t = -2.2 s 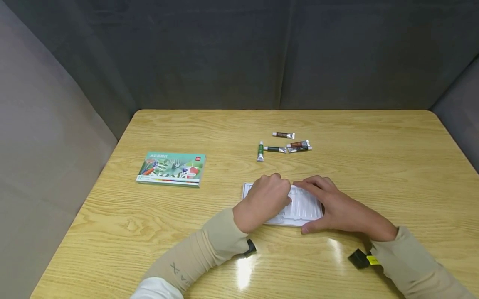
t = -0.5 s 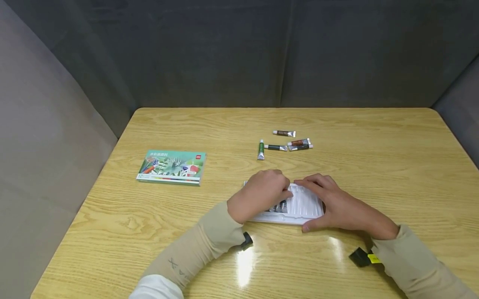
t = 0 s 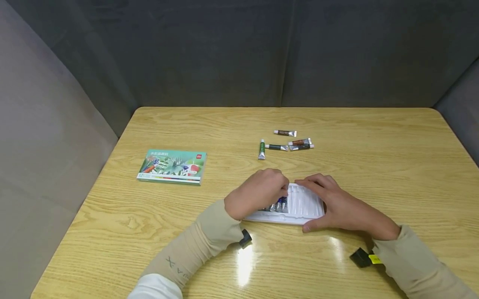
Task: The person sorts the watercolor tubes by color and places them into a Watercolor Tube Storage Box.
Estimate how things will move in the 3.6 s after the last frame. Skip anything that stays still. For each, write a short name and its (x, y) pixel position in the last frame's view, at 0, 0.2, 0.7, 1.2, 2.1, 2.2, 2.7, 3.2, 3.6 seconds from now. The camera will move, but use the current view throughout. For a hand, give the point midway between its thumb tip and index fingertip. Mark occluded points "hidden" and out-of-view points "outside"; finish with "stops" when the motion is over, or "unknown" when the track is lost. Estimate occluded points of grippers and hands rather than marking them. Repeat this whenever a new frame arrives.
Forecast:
left hand: (290, 191) (289, 191) (290, 190) (291, 191) (292, 187) (290, 179) (281, 157) (271, 143) (271, 142)

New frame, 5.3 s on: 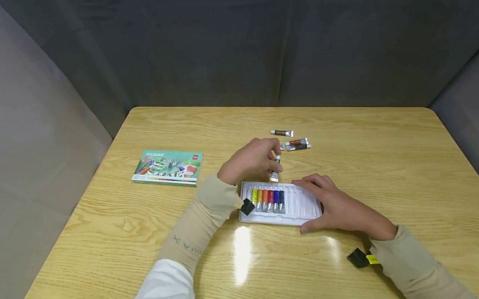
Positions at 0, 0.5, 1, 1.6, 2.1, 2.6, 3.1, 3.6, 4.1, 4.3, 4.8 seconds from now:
light green paint tube: (276, 169) (283, 187) (287, 195) (291, 200) (288, 201) stops
left hand: (287, 164) (293, 179) (298, 187) (302, 189) (297, 194) stops

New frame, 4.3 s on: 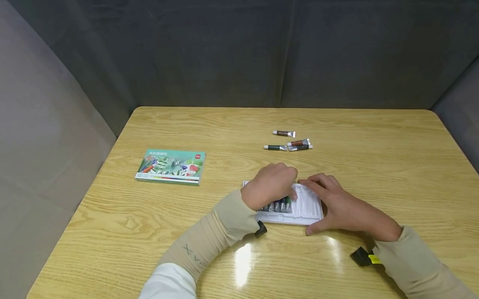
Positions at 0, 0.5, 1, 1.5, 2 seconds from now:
left hand: (297, 194) (297, 193) (296, 191) (300, 188) (291, 161)

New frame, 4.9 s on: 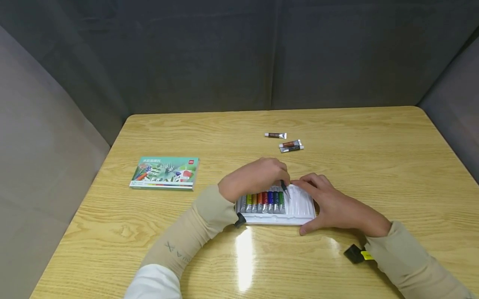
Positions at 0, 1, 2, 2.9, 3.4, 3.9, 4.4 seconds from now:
dark green paint tube: (284, 186) (286, 199) stops
left hand: (291, 185) (293, 194) (295, 194) (292, 195) (294, 194) (293, 173) (285, 147)

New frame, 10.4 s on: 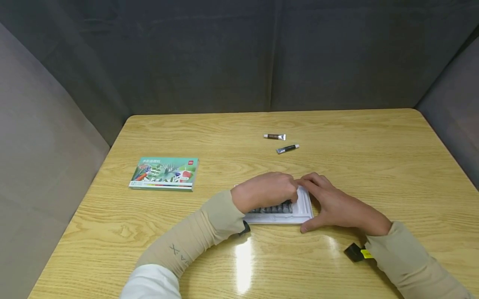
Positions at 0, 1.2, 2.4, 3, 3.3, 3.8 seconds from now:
left hand: (295, 201) (291, 200) (290, 202) (290, 195) (289, 183) (286, 158)

